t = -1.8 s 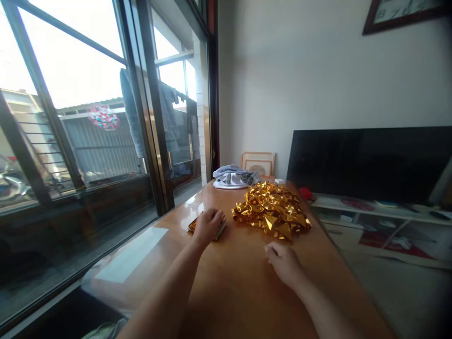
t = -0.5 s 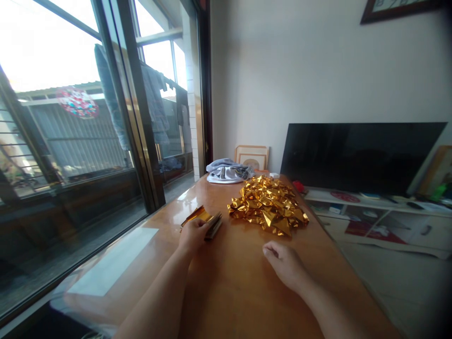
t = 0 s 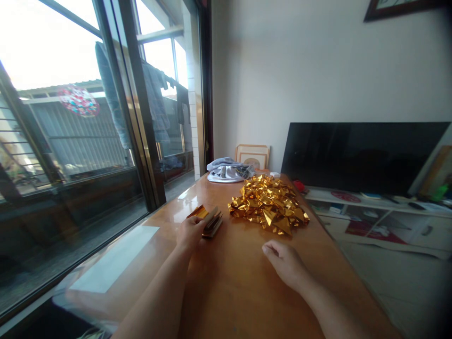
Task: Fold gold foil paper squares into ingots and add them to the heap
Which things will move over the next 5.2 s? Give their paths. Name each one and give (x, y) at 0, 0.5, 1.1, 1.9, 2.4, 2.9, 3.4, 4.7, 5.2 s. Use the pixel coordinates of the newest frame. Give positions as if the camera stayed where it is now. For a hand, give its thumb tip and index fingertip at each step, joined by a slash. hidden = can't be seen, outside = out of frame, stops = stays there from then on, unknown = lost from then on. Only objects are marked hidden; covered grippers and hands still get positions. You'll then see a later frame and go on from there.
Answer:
gold foil paper square with white back: (203, 217) (205, 210) (230, 220) (264, 253) (264, 255) (264, 255) (264, 255) (259, 267) (263, 261)
left hand: (206, 223)/(205, 226) (202, 215)/(200, 217) (220, 216)/(218, 218) (218, 230)/(211, 223) (207, 227)/(205, 231) (213, 235)/(209, 231) (208, 224)/(205, 230) (241, 244)/(242, 248) (261, 301)/(256, 269)
right hand: (265, 248)/(267, 258) (265, 249)/(267, 259) (266, 241)/(264, 236) (272, 243)/(268, 242) (272, 243)/(268, 243) (271, 242)/(271, 244) (272, 242)/(270, 243) (269, 262)/(263, 253) (268, 262)/(262, 251)

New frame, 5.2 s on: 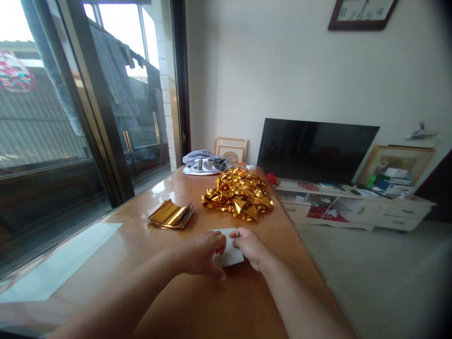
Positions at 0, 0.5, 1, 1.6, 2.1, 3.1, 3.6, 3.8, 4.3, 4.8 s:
gold foil paper square with white back: (229, 247) (227, 242) (225, 242) (222, 236) stops
left hand: (223, 281)/(222, 254) (212, 265)/(219, 259) (219, 260)/(217, 263) (220, 254)/(215, 258) (218, 256)/(215, 257) (210, 246)/(208, 252) (211, 246)/(204, 251) (211, 246)/(204, 252) (212, 248)/(205, 253) (210, 240)/(205, 252)
right hand: (234, 247)/(230, 238) (232, 243)/(230, 234) (239, 237)/(238, 239) (233, 257)/(231, 256) (232, 254)/(231, 261) (236, 249)/(241, 256) stops

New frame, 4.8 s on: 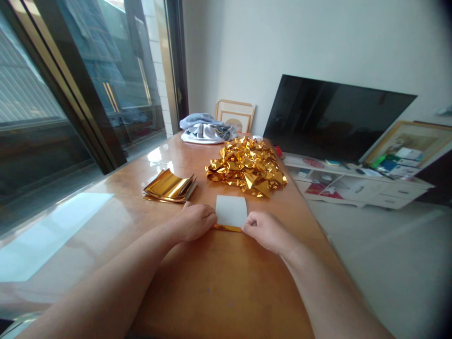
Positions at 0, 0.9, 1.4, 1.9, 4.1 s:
left hand: (217, 216)/(211, 227) (220, 225)/(215, 225) (222, 227)/(237, 232) (221, 227)/(235, 232) (216, 229)/(226, 224)
right hand: (245, 228)/(248, 232) (243, 228)/(249, 231) (249, 229)/(256, 229) (247, 242)/(237, 238) (225, 228)/(223, 220)

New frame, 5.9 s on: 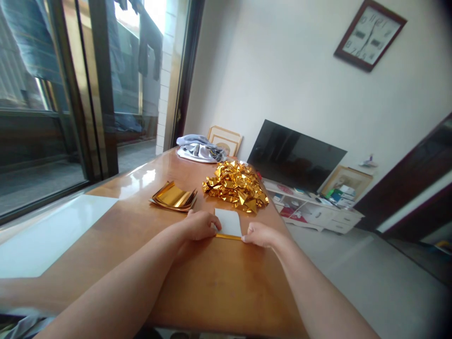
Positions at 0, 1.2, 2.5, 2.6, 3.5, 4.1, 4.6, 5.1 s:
gold foil paper square with white back: (228, 224) (231, 211) (225, 217) (226, 218) stops
left hand: (214, 232)/(220, 232) (223, 206)/(212, 213) (229, 233)/(232, 236) (226, 235)/(228, 237) (217, 228)/(219, 231) (217, 227)/(218, 229) (213, 229)/(219, 228) (227, 234)/(230, 239)
right hand: (245, 242)/(250, 241) (236, 222)/(238, 225) (235, 236)/(235, 237) (237, 237)/(236, 238) (235, 231)/(236, 234) (234, 230)/(236, 231) stops

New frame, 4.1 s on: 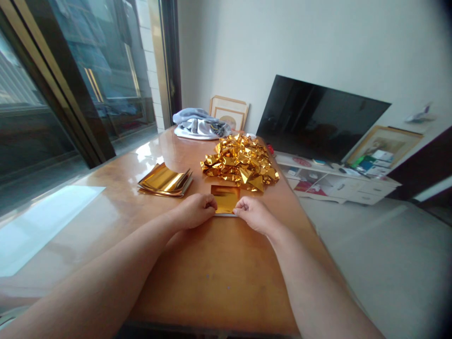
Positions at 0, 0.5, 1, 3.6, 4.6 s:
left hand: (213, 210)/(215, 212) (210, 212)/(217, 210) (223, 218)/(228, 222) (224, 228)/(227, 224) (224, 228)/(226, 223)
right hand: (234, 212)/(238, 213) (235, 210)/(238, 211) (236, 210)/(238, 210) (253, 227)/(241, 223) (240, 226)/(227, 211)

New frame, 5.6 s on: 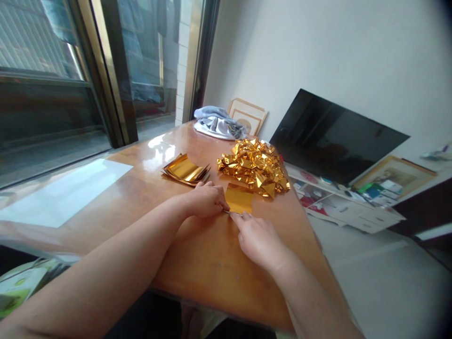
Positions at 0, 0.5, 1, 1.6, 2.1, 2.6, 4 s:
gold foil paper square with white back: (239, 200) (238, 201) (239, 199) (238, 200) (240, 200) (240, 200) (249, 188)
left hand: (224, 210)/(231, 213) (222, 209)/(228, 212) (233, 206)/(225, 209) (232, 211)/(226, 207) stops
right hand: (245, 232)/(232, 215) (241, 230)/(225, 212) (249, 220)/(239, 212) (239, 224)/(236, 214) (259, 226)/(251, 220) (259, 205)/(258, 213) (259, 199)/(254, 195)

